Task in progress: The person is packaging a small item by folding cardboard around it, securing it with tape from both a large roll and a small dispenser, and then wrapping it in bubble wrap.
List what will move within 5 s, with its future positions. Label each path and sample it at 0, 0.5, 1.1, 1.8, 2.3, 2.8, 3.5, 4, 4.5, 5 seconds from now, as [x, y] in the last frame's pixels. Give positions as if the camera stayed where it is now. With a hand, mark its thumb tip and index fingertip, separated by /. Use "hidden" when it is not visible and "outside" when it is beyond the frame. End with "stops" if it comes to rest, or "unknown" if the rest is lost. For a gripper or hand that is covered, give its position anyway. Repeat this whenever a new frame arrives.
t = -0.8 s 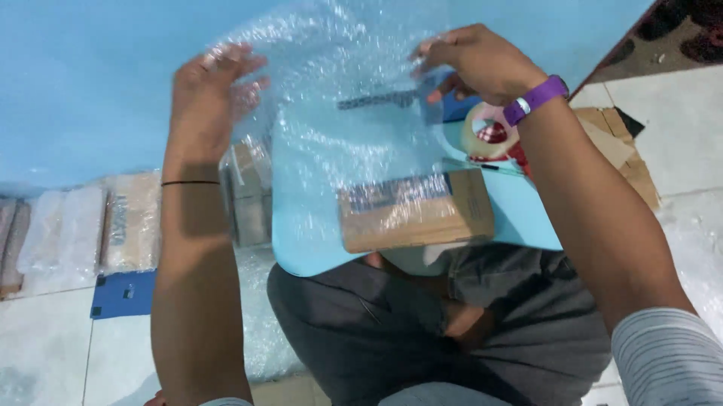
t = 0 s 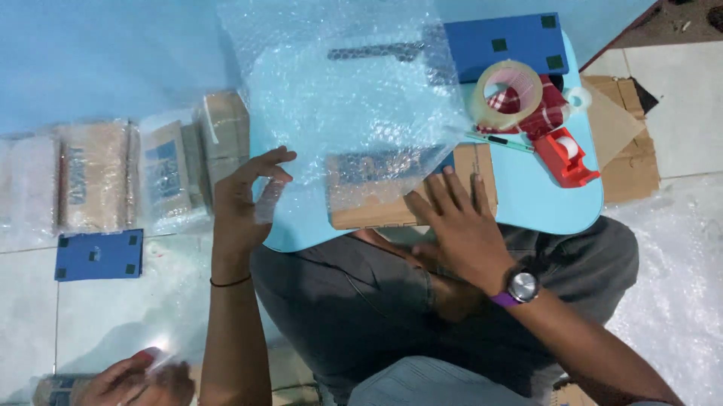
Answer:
clear bubble wrap sheet: [345, 101] [354, 138] [335, 135] [335, 135] [330, 131] [337, 124] [345, 122] [344, 116] [340, 121] [333, 120]
cardboard package with blue PS print: [409, 186] [444, 250] [378, 167] [359, 157] [353, 156] [356, 155] [358, 161] [352, 164] [349, 163] [341, 160]
left hand: [285, 176]/[293, 177] [291, 201]/[306, 184] [312, 253]/[268, 201] [329, 250]/[326, 214] [315, 227]/[314, 217] [310, 204]/[303, 195] [385, 173]/[363, 127] [385, 179]/[365, 133] [378, 167]/[358, 128] [526, 203]/[537, 128]
right hand: [421, 238]/[413, 189] [479, 278]/[443, 249] [410, 180]/[385, 167] [386, 186]/[360, 161] [393, 216]/[383, 175] [392, 177]/[391, 167] [385, 166]/[379, 150] [387, 161]/[388, 156] [607, 150]/[600, 145] [581, 152]/[586, 155]

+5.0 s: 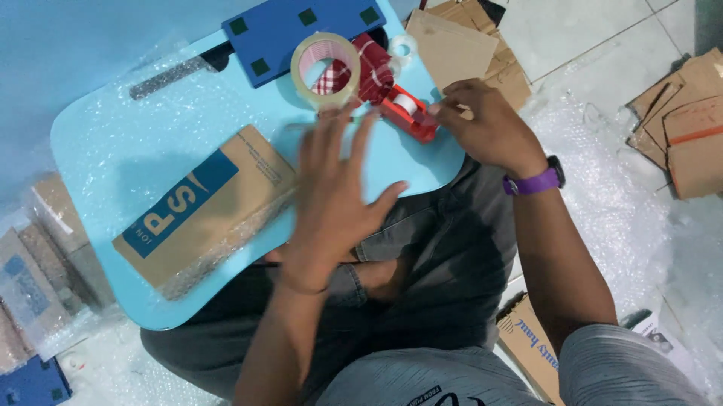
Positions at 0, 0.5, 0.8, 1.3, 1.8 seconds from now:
small red tape dispenser: [409, 114] [417, 113] [420, 115] [419, 114] [425, 115]
left hand: [400, 183]/[371, 110] [435, 140]/[416, 74] [437, 137]/[420, 72] [437, 140]/[418, 74] [437, 142]/[421, 82]
right hand: [432, 111]/[443, 108] [428, 116]/[430, 126] [436, 111]/[434, 127] [429, 120]/[434, 120] [446, 118]/[449, 133]

